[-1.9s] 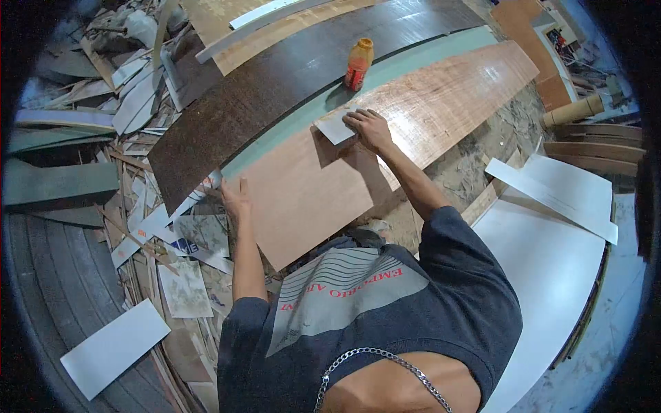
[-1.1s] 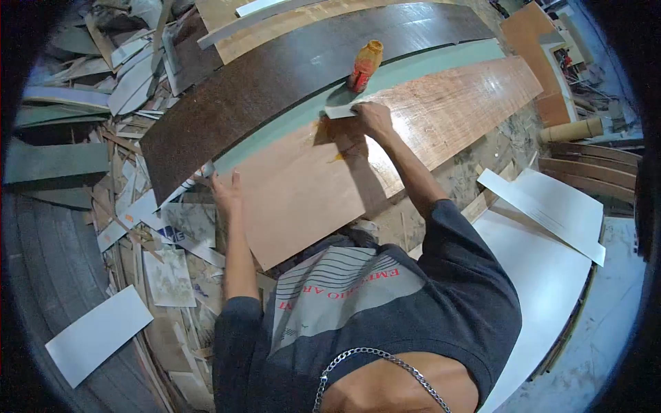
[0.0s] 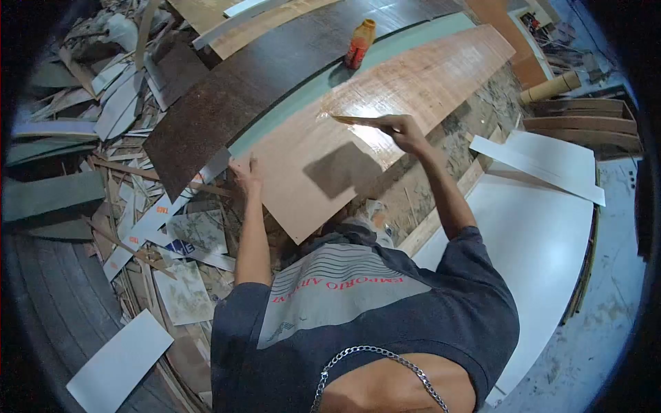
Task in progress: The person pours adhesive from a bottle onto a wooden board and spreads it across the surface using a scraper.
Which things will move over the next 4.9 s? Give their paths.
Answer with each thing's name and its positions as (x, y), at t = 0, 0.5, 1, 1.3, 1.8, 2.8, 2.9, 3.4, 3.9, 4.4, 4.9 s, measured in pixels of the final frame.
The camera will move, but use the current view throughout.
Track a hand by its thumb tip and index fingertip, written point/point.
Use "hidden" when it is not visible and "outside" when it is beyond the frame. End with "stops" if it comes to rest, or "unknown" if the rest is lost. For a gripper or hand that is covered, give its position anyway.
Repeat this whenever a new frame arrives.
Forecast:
white flat rectangular scraper: (357, 121) (320, 110) (326, 107) (316, 105) (400, 168) (297, 135) (300, 156) (306, 109) (341, 165) (365, 187) (273, 149)
left hand: (255, 154)/(230, 156) (254, 155)/(231, 155) (254, 155)/(232, 156) (252, 154)/(230, 155) (251, 156)/(231, 157) (246, 159)/(230, 157) (245, 158)/(232, 159) (241, 161)/(228, 160) (244, 160)/(231, 160) (241, 161)/(229, 159) (235, 166)/(231, 162)
right hand: (388, 131)/(373, 120) (336, 110)/(327, 100) (346, 106)/(338, 101) (337, 103)/(331, 99) (412, 173)/(401, 172) (312, 137)/(304, 126) (315, 154)/(306, 147) (322, 112)/(320, 107) (357, 156)/(355, 155) (395, 194)/(377, 184) (285, 147)/(280, 139)

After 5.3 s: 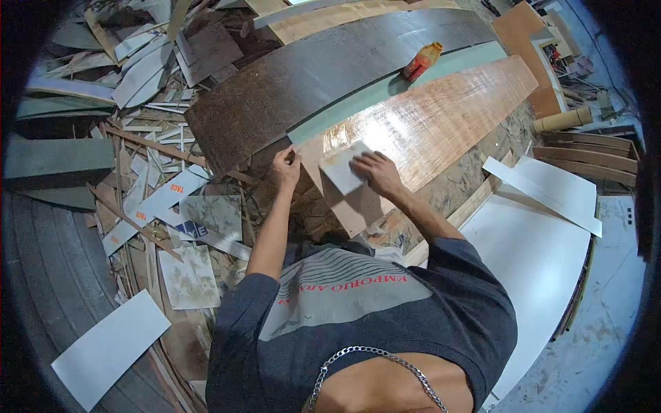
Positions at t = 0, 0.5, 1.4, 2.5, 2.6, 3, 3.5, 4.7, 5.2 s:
white flat rectangular scraper: (345, 168) (345, 125) (421, 221) (328, 153) (329, 136) (322, 158) (392, 218) (291, 192) (300, 135)
left hand: (300, 152)/(293, 143) (300, 151)/(293, 144) (300, 151)/(290, 144) (340, 231)/(331, 223) (341, 232)/(333, 222) (341, 230)/(333, 222) (322, 197)/(319, 195) (286, 213)/(288, 216) (276, 226)/(275, 223)
right hand: (360, 173)/(353, 163) (366, 129)/(359, 122) (427, 227)/(422, 219) (351, 159)/(340, 151) (350, 144)/(343, 135) (347, 151)/(335, 151) (407, 227)/(396, 225) (316, 204)/(309, 195) (316, 129)/(310, 127)

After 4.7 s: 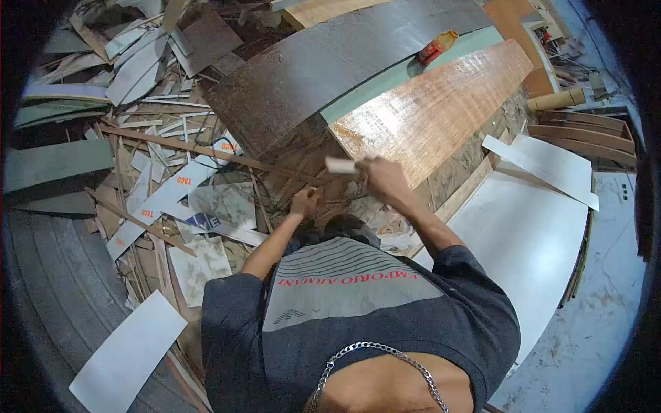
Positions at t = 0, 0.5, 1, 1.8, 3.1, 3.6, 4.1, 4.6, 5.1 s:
white flat rectangular scraper: (342, 165) (342, 111) (380, 173) (345, 146) (448, 126) (454, 115) (400, 182) (440, 159) (449, 121)
left hand: (322, 190)/(321, 193) (311, 204)/(307, 202) (312, 199)/(311, 205) (313, 210)/(309, 211) (359, 173)/(357, 177) (350, 185)/(346, 189) (337, 189)/(347, 194) (277, 214)/(285, 220) (348, 190)/(349, 194)
right hand: (367, 175)/(359, 167) (359, 106)/(352, 104) (407, 172)/(389, 165) (373, 144)/(360, 141) (458, 143)/(454, 130) (461, 129)/(459, 121) (417, 187)/(412, 181) (452, 180)/(449, 169) (467, 132)/(460, 124)

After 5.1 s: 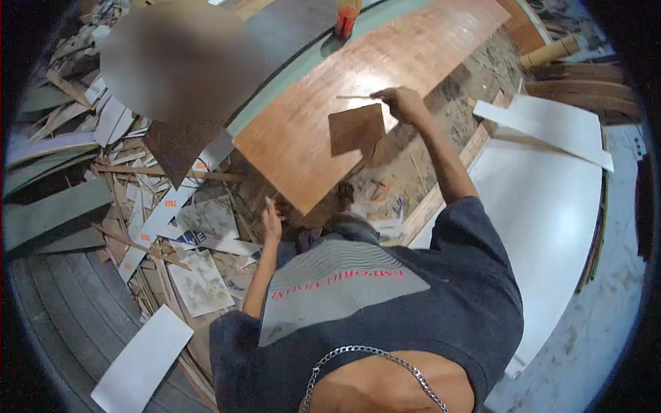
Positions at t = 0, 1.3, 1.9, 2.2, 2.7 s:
white flat rectangular scraper: (357, 97) (424, 57) (409, 58) (382, 76) (213, 257)
left hand: (267, 199)/(278, 201) (268, 199)/(281, 197) (262, 196)/(277, 198) (259, 193)/(283, 200) (237, 301)/(247, 301)
right hand: (388, 102)/(374, 95) (439, 67)/(435, 62) (417, 64)/(413, 51) (391, 87)/(393, 87) (246, 266)/(235, 257)

